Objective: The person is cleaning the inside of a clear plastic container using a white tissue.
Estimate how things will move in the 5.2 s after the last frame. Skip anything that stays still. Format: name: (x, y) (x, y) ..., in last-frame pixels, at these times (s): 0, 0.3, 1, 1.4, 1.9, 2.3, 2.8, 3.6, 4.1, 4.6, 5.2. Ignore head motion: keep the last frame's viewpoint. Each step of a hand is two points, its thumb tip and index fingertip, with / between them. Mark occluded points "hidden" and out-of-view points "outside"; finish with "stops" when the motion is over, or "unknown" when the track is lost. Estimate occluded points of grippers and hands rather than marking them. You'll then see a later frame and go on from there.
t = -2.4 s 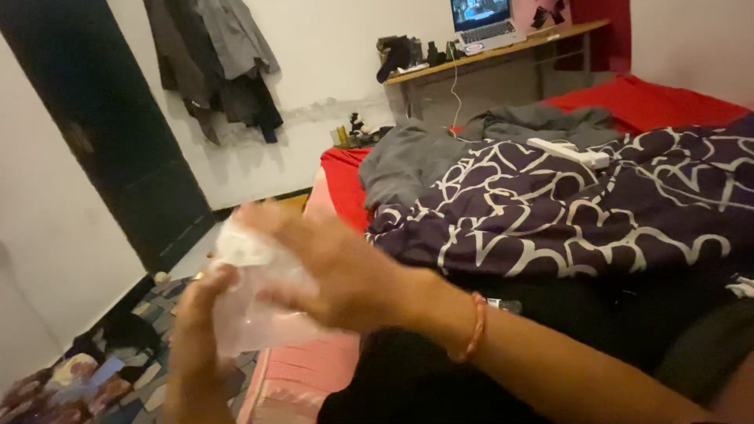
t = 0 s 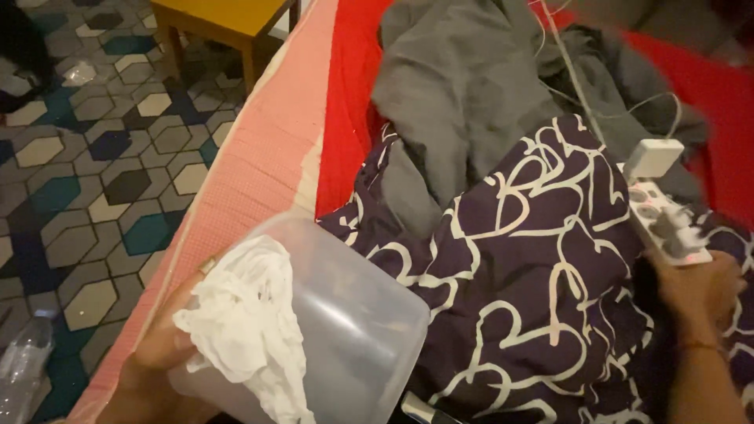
clear plastic container: (318, 330) (317, 321) (268, 297) (99, 249) (178, 297) (147, 305) (75, 303) (153, 294) (130, 288) (138, 291) (140, 290)
white tissue: (250, 320) (250, 313) (254, 279) (140, 281) (146, 242) (97, 246) (10, 240) (131, 206) (123, 207) (90, 208) (96, 211)
white power strip with charger: (662, 214) (652, 221) hidden hidden hidden outside stops
left hand: (203, 405)/(239, 358) (207, 318)/(244, 288) (165, 295)/(215, 182) (11, 226)/(111, 97) (142, 282)/(170, 183) (149, 303)/(141, 220) (42, 300)/(57, 235) (86, 316)/(75, 235) (87, 292)/(91, 234) (82, 307)/(82, 234) (83, 316)/(85, 234)
right hand: (649, 252)/(711, 258) (634, 269)/(670, 266) (605, 195)/(623, 199) (147, 214)/(48, 136) (157, 209)/(130, 193) (118, 287)/(133, 223) (40, 310)/(61, 217) (108, 233)/(140, 207) (53, 324)/(102, 217) (74, 269)/(111, 211) (84, 237)/(109, 200)

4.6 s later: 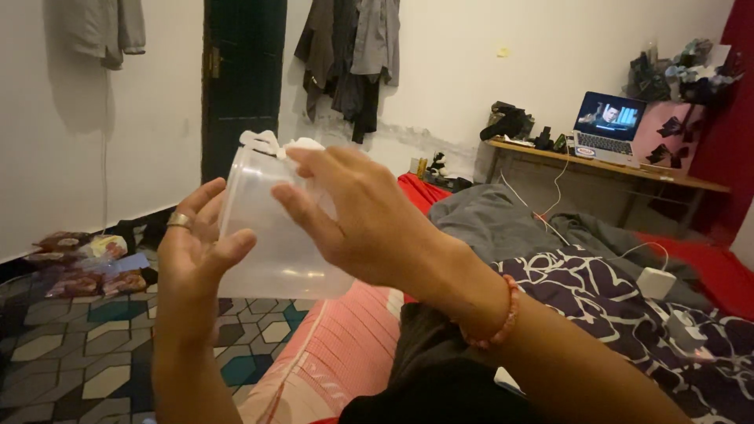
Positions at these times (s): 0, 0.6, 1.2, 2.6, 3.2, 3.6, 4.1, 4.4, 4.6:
clear plastic container: (286, 226) (285, 227) (276, 225) (253, 203) (306, 228) (309, 229) (284, 219) stops
white tissue: (286, 148) (283, 153) (263, 156) (245, 145) (250, 140) (254, 137) (258, 133) (251, 148) (267, 149)
left hand: (245, 234)/(217, 184) (243, 242)/(219, 185) (227, 230)/(215, 188) (199, 226)/(207, 208) (257, 253)/(238, 189) (254, 255)/(236, 187) (243, 232)/(232, 189) (236, 232)/(228, 188) (238, 235)/(231, 191)
right hand: (281, 190)/(287, 155) (276, 171)/(287, 147) (272, 155)/(253, 146) (191, 258)/(201, 154) (240, 127)/(266, 183) (278, 127)/(269, 160) (247, 139)/(236, 77) (222, 151)/(223, 107) (234, 145)/(239, 112)

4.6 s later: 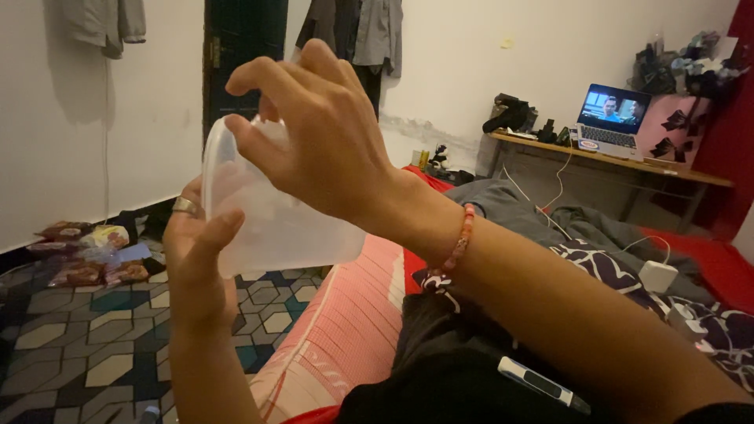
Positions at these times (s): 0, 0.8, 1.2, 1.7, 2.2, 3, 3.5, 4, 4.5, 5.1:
clear plastic container: (280, 203) (243, 194) (284, 202) (281, 209) (223, 183) (246, 193) (234, 194) (271, 203) (261, 185) (223, 192)
white tissue: (266, 127) hidden hidden (305, 134) (322, 140) (350, 150) (313, 129) hidden hidden hidden
left hand: (237, 217)/(230, 174) (202, 201)/(205, 181) (231, 225)/(217, 173) (206, 246)/(208, 163) (137, 246)/(159, 155) (173, 218)/(180, 152) (200, 209)/(184, 162) (225, 239)/(188, 158) (218, 198)/(169, 163) (119, 237)/(127, 176)
right hand: (233, 122)/(238, 88) (203, 201)/(219, 111) (223, 109)/(259, 145) (265, 97)/(254, 165) (292, 80)/(240, 125) (268, 90)/(284, 133) (208, 167)/(197, 122) (196, 100)/(211, 127) (207, 91)/(221, 92) (172, 71)/(200, 104)

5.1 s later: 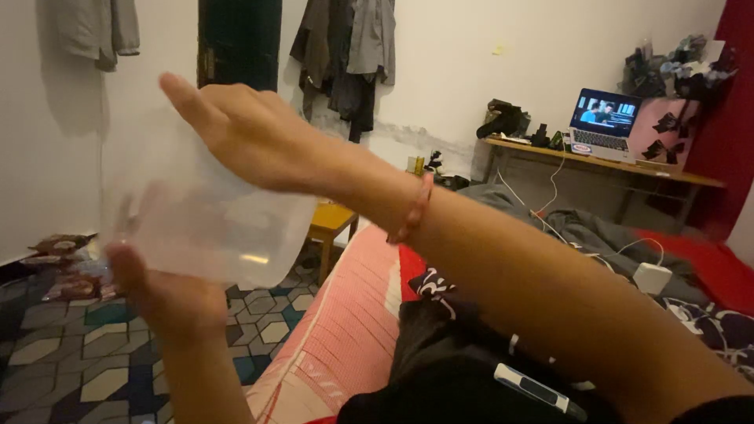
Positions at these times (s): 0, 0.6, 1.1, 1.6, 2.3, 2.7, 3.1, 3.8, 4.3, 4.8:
clear plastic container: (218, 206) (215, 152) (233, 184) (219, 184) (252, 209) (278, 243) (288, 247) (257, 232) (258, 247) (322, 194)
white tissue: hidden (221, 129) hidden hidden hidden hidden hidden (314, 156) (320, 159) (391, 128)
left hand: (114, 254)/(124, 192) (138, 224)/(167, 197) (152, 214)/(187, 212) (112, 246)/(159, 168) (169, 219)/(214, 177) (176, 237)/(220, 177) (195, 226)/(244, 177) (146, 228)/(212, 179) (130, 239)/(226, 176) (188, 217)/(238, 174)
right hand: (167, 91)/(195, 121) (168, 151)/(206, 47) (177, 164)/(198, 95) (188, 69)/(211, 134) (218, 168)/(242, 111) (337, 139)/(322, 141) (365, 168)/(353, 173) (272, 240)/(323, 164) (256, 290)/(322, 163) (296, 226)/(386, 132)

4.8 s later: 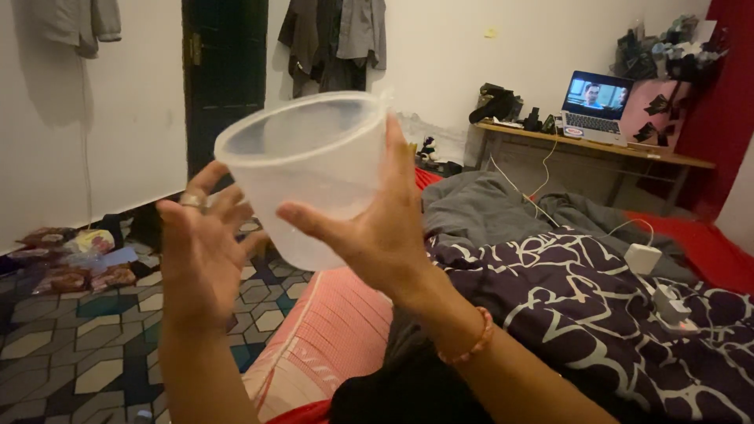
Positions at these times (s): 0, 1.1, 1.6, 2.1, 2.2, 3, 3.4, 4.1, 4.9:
clear plastic container: (312, 179) (290, 184) (274, 214) (266, 226) (268, 221) (273, 228) (311, 202) (301, 214) (323, 194)
white tissue: (383, 108) (360, 119) (343, 140) hidden hidden hidden hidden (350, 155) (387, 147)
left hand: (170, 206)/(224, 161) (189, 204)/(231, 166) (186, 230)/(242, 177) (165, 226)/(246, 171) (170, 218)/(247, 170) (181, 226)/(258, 167) (231, 190)/(266, 176) (259, 241)/(267, 175) (258, 205)/(270, 172)
right hand: (285, 213)/(379, 113) (273, 236)/(353, 127) (277, 237)/(332, 142) (285, 248)/(314, 160) (289, 242)/(319, 160) (313, 253)/(324, 165) (334, 223)/(347, 165) (339, 240)/(347, 161) (335, 228)/(361, 156)

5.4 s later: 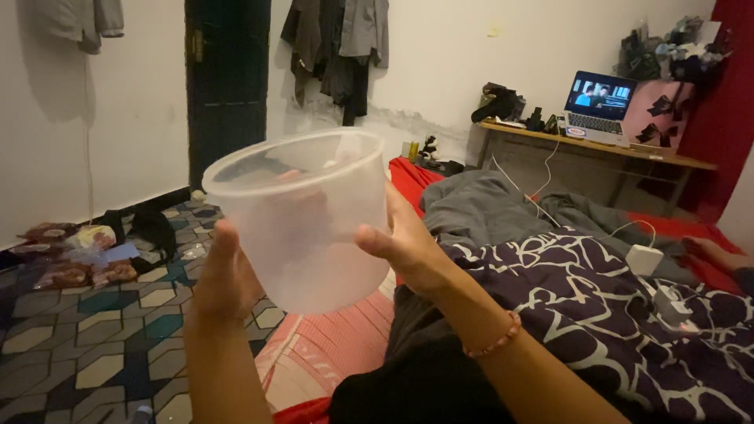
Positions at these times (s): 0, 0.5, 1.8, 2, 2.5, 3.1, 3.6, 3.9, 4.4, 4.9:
clear plastic container: (303, 220) (342, 186) (267, 172) (270, 168) (287, 171) (281, 169) (332, 145) (311, 155) (286, 171) (292, 164)
white tissue: (351, 153) (416, 136) (356, 152) (347, 154) (358, 133) (369, 244) (390, 225) (407, 137) (361, 130) (377, 144)
left hand: (229, 227)/(288, 182) (265, 192)/(272, 167) (190, 195)/(240, 148) (202, 192)/(239, 152) (220, 206)/(258, 160) (192, 225)/(258, 159) (239, 196)/(245, 152) (227, 198)/(239, 150) (194, 229)/(225, 147) (224, 191)/(248, 151)
right hand: (366, 232)/(348, 169) (337, 213)/(385, 139) (331, 221)/(359, 147) (318, 230)/(355, 146) (366, 186)/(366, 133) (399, 161)/(336, 164) (380, 178)/(400, 128) (315, 231)/(412, 126) (358, 219)/(370, 138) (300, 257)/(382, 138)

